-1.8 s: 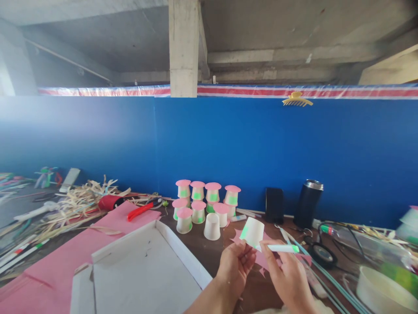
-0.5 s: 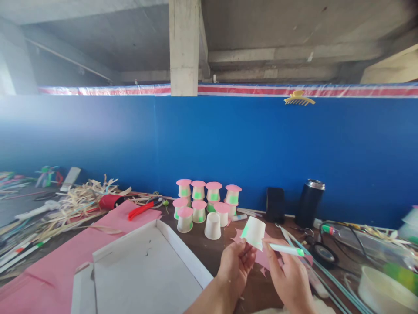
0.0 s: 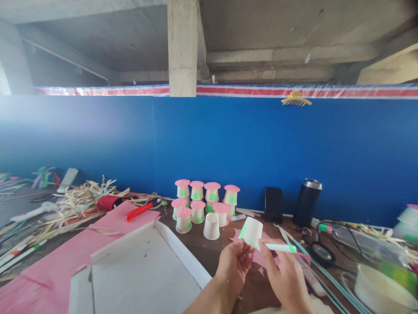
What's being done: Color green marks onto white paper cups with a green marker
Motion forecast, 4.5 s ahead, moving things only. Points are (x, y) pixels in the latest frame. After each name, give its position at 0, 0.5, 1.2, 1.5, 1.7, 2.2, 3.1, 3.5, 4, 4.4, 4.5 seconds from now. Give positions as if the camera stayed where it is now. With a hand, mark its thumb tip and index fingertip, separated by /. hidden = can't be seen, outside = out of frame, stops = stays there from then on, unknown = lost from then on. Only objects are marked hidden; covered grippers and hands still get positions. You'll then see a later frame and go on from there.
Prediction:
white marker with green end: (278, 247) (276, 246) (289, 250) (285, 250) (283, 251) (276, 249) (272, 248) (276, 249) (276, 248) (285, 249) (283, 249)
left hand: (243, 240)/(243, 241) (242, 240)/(243, 241) (243, 238)/(244, 240) (243, 239)/(245, 240) (244, 239)/(246, 240) (247, 240)/(248, 242) (251, 242)/(253, 245) (251, 242)/(253, 244) (251, 242)/(253, 245) (245, 240)/(246, 243) (246, 239)/(247, 242)
right hand: (263, 248)/(261, 243) (263, 247)/(261, 244) (271, 245)/(268, 239) (267, 247)/(264, 242) (265, 248)/(262, 242) (261, 248)/(258, 242) (259, 249)/(258, 244) (261, 247)/(259, 243) (260, 249)/(259, 245) (267, 245)/(265, 240) (266, 245)/(263, 241)

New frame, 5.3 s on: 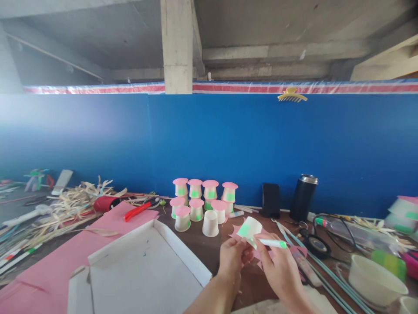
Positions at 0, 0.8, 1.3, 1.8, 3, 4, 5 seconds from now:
left hand: (249, 236)/(249, 240) (246, 236)/(246, 238) (244, 238)/(245, 240) (242, 236)/(243, 237) stops

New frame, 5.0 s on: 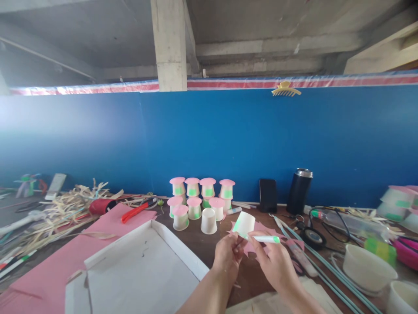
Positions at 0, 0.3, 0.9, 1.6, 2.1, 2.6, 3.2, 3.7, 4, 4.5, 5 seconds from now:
white marker with green end: (264, 239) (275, 237) (263, 239) (261, 238) (272, 237) (269, 238) (268, 239) (265, 238) (266, 238) (264, 238) (262, 237)
left hand: (237, 233)/(238, 234) (235, 233)/(235, 231) (236, 233)/(236, 232) (236, 233)/(237, 233) (235, 232)/(235, 232) (235, 232)/(236, 232) (238, 231)/(238, 232) (239, 231)/(241, 233) (241, 232)/(241, 235) (242, 233)/(243, 236) (245, 234)/(245, 239)
right hand: (253, 239)/(249, 235) (259, 236)/(256, 229) (253, 239)/(249, 232) (252, 239)/(248, 233) (257, 235)/(254, 230) (255, 238)/(251, 233) (255, 237)/(250, 232) (253, 238)/(249, 232) (255, 236)/(251, 232) (252, 239)/(248, 234) (252, 239)/(248, 236)

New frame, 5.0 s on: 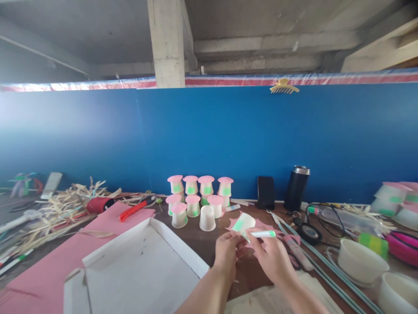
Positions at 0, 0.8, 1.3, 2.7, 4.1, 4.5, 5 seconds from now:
white marker with green end: (261, 234) (273, 233) (265, 235) (274, 232) (267, 233) stops
left hand: (244, 231)/(244, 236) (236, 230)/(236, 230) (236, 229)/(237, 229) (234, 230)/(234, 229) (237, 229)/(237, 230) (239, 228)/(240, 229) (241, 229)/(240, 231)
right hand: (251, 236)/(247, 233) (258, 231)/(254, 227) (252, 234)/(249, 231) (259, 230)/(255, 226) (254, 232)/(251, 230) stops

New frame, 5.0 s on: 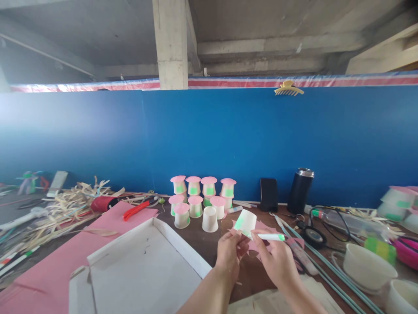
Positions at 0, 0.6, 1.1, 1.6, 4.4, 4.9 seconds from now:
white paper cup with green marks: (246, 222) (244, 222) (246, 222) (244, 219) (244, 229) (228, 219)
white marker with green end: (269, 236) (269, 234) (271, 234) (279, 241) hidden (264, 258)
left hand: (244, 231)/(243, 233) (245, 231)/(244, 232) (244, 230)/(244, 232) (237, 229)/(237, 229) (244, 229)/(230, 215) (228, 220)/(213, 209)
right hand: (256, 236)/(252, 233) (257, 234)/(254, 234) (257, 234)/(253, 233) (267, 230)/(265, 224) unknown

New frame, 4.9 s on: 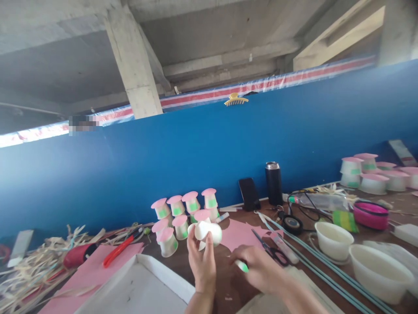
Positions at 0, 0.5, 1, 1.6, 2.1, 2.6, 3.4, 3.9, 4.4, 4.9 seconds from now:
white paper cup with green marks: (209, 233) (211, 233) (215, 236) (217, 237) (215, 236) (214, 234) (213, 234) (217, 237) (223, 240) (234, 250)
white marker with green end: (240, 264) (229, 294) (229, 294) (229, 294) (229, 294) (229, 294) (231, 287) (253, 256) (252, 233) (255, 228)
black-handled scissors: (270, 249) (270, 249) (263, 246) (274, 236) (290, 252) (290, 252) (290, 252) (290, 252) (290, 252) hidden
pink paper scrap with round cutouts: (240, 235) (240, 235) (240, 235) (240, 235) (241, 239) (232, 256) stops
left hand: (208, 235)/(195, 226) (209, 235)/(197, 227) (214, 235)/(205, 227) (215, 236)/(206, 227) (215, 236)/(204, 227) (213, 235)/(202, 226) (213, 234)/(202, 226) (216, 236)/(206, 227) (222, 237)/(213, 228) (234, 247)/(226, 234)
right hand: (239, 266)/(236, 266) (252, 246)/(245, 239) (269, 252)/(264, 244) (283, 241)/(281, 234) (245, 260)/(243, 240) (248, 270)/(248, 277) (251, 299)/(245, 291) (255, 251)/(259, 261) (253, 234)/(255, 240) (255, 223)/(251, 221)

